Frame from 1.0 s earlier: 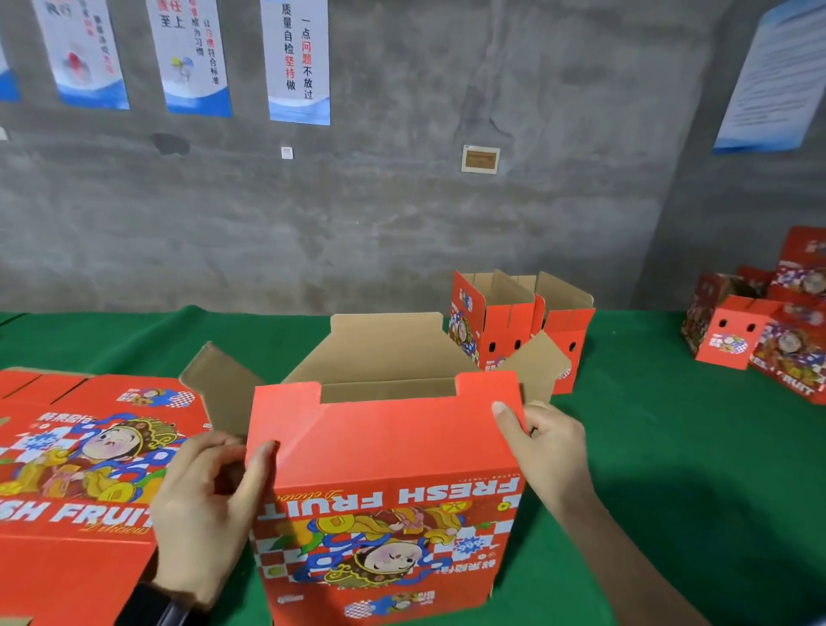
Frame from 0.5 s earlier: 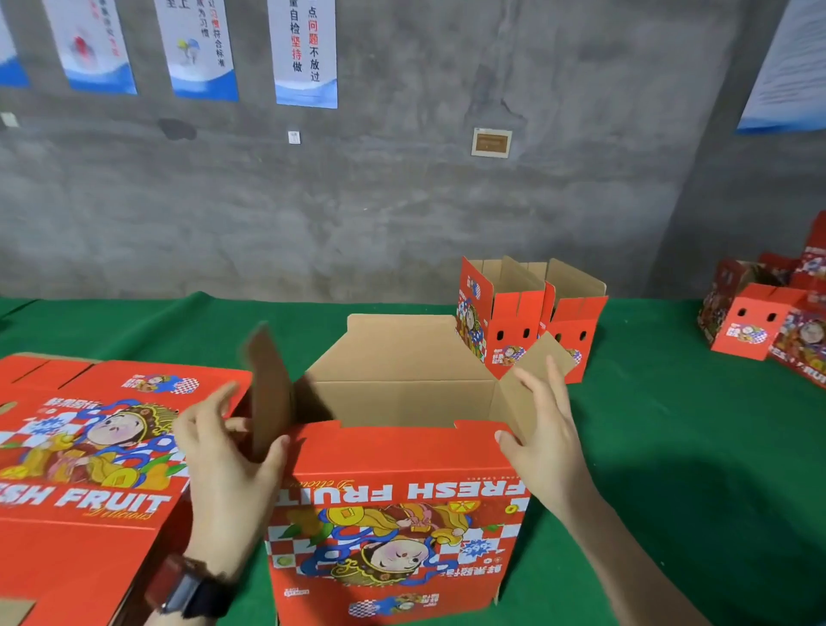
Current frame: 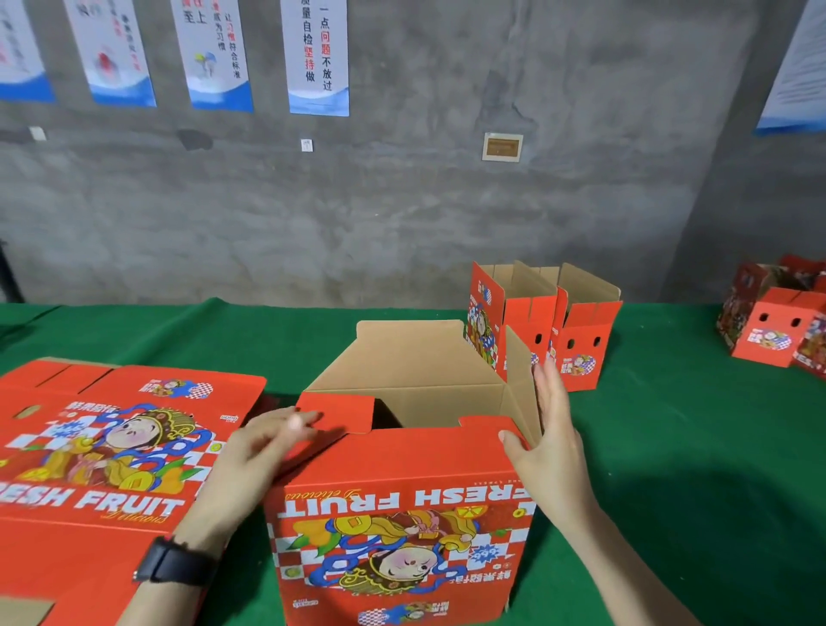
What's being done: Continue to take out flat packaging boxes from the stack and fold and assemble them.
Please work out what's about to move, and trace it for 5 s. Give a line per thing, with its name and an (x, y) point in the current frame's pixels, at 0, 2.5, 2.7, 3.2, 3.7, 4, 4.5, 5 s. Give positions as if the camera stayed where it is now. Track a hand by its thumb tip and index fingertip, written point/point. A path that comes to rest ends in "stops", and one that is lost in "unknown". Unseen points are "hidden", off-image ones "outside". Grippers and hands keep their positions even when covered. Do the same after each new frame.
red fresh fruit cardboard box: (405, 480) (395, 462) (379, 407) (398, 408) (427, 436) (432, 449) (441, 428) hidden
left hand: (307, 425)/(321, 441) (279, 458)/(285, 463) (278, 422)/(279, 416) (292, 451)/(307, 441) (408, 441)/(395, 421) (407, 470)/(395, 451) (402, 450)/(403, 433) unknown
right hand: (501, 432)/(542, 352) (506, 431)/(498, 465) (490, 384)/(476, 414) (478, 438)/(472, 388) (401, 538)/(414, 495) (429, 582)/(410, 532) (437, 595)/(417, 517) unknown

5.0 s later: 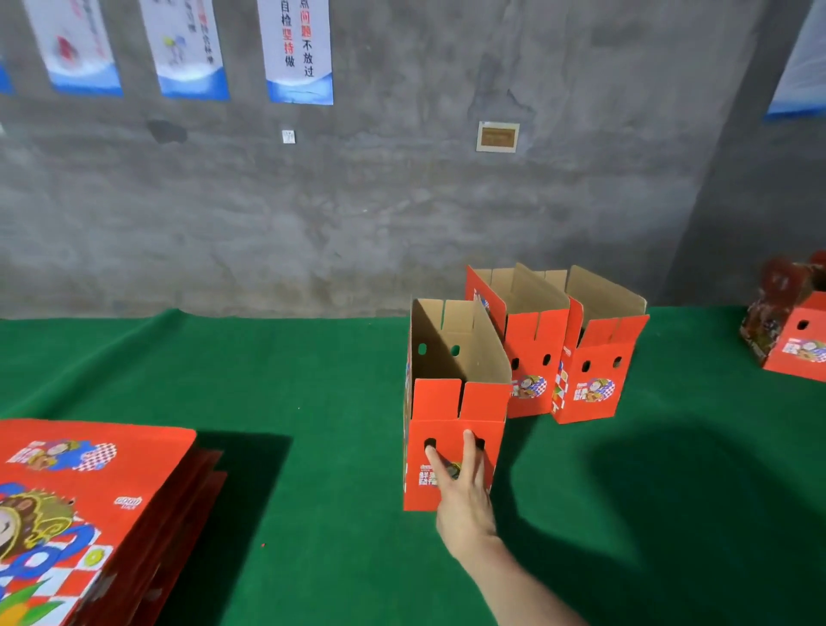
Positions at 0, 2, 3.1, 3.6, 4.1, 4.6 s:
red fresh fruit cardboard box: (71, 503) outside (203, 380) (366, 456) (352, 504) (358, 578)

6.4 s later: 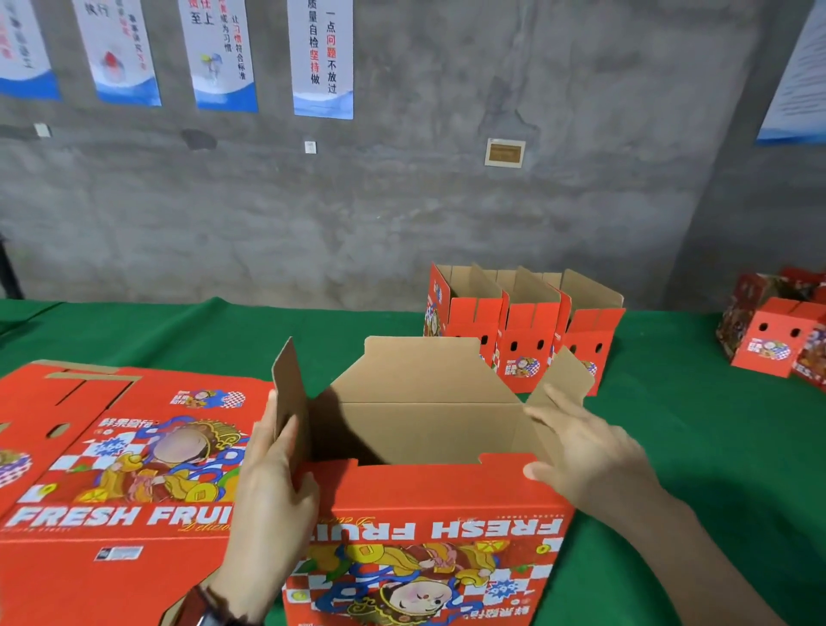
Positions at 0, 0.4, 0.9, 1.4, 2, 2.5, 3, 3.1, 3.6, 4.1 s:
red fresh fruit cardboard box: (426, 497) (423, 486) (419, 500) (419, 497) (424, 506) (423, 524) (426, 520) (427, 517) (414, 476) (414, 385)
left hand: (294, 486)/(298, 413) (300, 474)/(302, 383) (337, 446)/(356, 394) (332, 442)/(357, 392) (325, 442)/(358, 387) (372, 450)/(355, 425) (367, 421)/(359, 379) (355, 394)/(335, 363) (310, 367)/(287, 425) (294, 392)/(294, 384)
right hand: (516, 457)/(516, 402) (415, 443)/(418, 375) (418, 445)/(418, 381) (598, 403)/(584, 387) (489, 432)/(479, 425) (470, 439)/(475, 396) (460, 434)/(472, 396) (481, 391)/(477, 382) (525, 377)/(490, 405) (478, 457)/(473, 392)

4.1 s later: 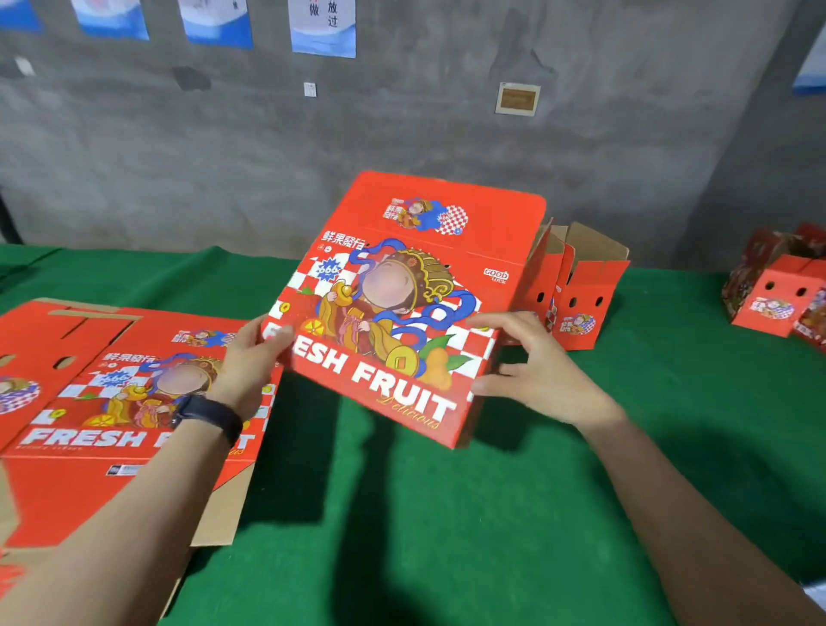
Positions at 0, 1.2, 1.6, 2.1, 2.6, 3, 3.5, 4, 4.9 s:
red fresh fruit cardboard box: (403, 307) (380, 380) (371, 341) (376, 273) (399, 258) (404, 248) stops
red fresh fruit cardboard box: (110, 410) (110, 410) (110, 410) (110, 410) (110, 410) (110, 410) (92, 435) (313, 361) (401, 388)
left hand: (290, 327)/(290, 320) (349, 360)/(346, 368) (344, 348)/(338, 336) (289, 383)/(280, 339) (281, 380)/(280, 339) (287, 362)/(277, 340) (164, 419)/(193, 409) (270, 447)/(289, 367) (429, 290)/(422, 287)
right hand: (467, 388)/(464, 325) (386, 498)/(361, 440) (378, 456)/(357, 401) (391, 360)/(374, 318) (413, 324)/(400, 289) (315, 379)/(313, 386) (252, 419)/(266, 428) (424, 326)/(434, 336) (473, 315)/(479, 287)

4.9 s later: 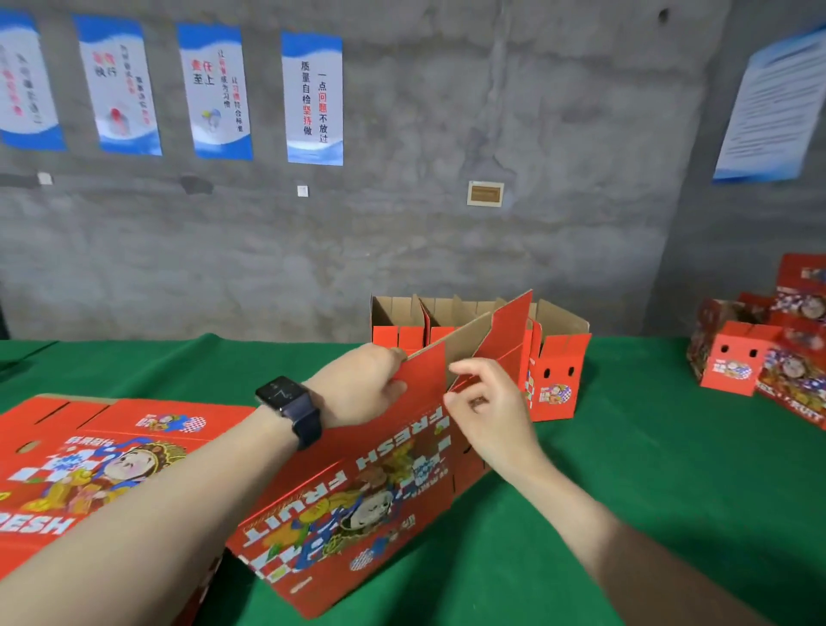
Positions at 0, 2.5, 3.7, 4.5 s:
red fresh fruit cardboard box: (387, 465) (405, 484) (409, 514) (408, 502)
left hand: (407, 375)/(401, 373) (286, 400)/(248, 331) (325, 454)/(330, 384) (334, 450)/(356, 408)
right hand: (445, 394)/(447, 370) (493, 420)/(499, 449) (477, 459)/(436, 412) (462, 448)/(449, 470)

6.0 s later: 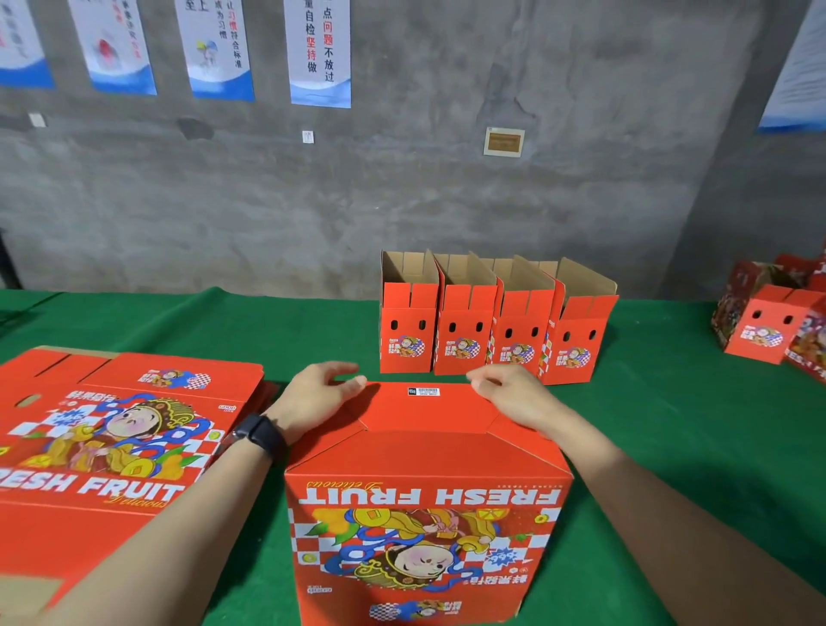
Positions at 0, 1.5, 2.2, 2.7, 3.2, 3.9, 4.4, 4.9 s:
red fresh fruit cardboard box: (426, 497) (383, 424) (388, 430) (332, 383) (324, 326) (355, 305) (347, 303) (347, 303)
red fresh fruit cardboard box: (103, 458) (103, 458) (103, 458) (103, 458) (103, 458) (103, 458) (48, 454) (66, 476)
left hand: (365, 378)/(356, 364) (331, 436)/(327, 429) (349, 406)/(333, 372) (315, 392)/(302, 360) (274, 393)/(269, 373) (261, 378)/(265, 370) (163, 397)/(178, 394) (150, 457)/(173, 450)
right hand: (470, 378)/(464, 374) (436, 476)/(444, 447) (392, 542)/(373, 489) (345, 498)/(323, 433) (336, 406)/(318, 363) (352, 365)/(348, 332) (189, 409)/(181, 382) (236, 520)/(164, 501)

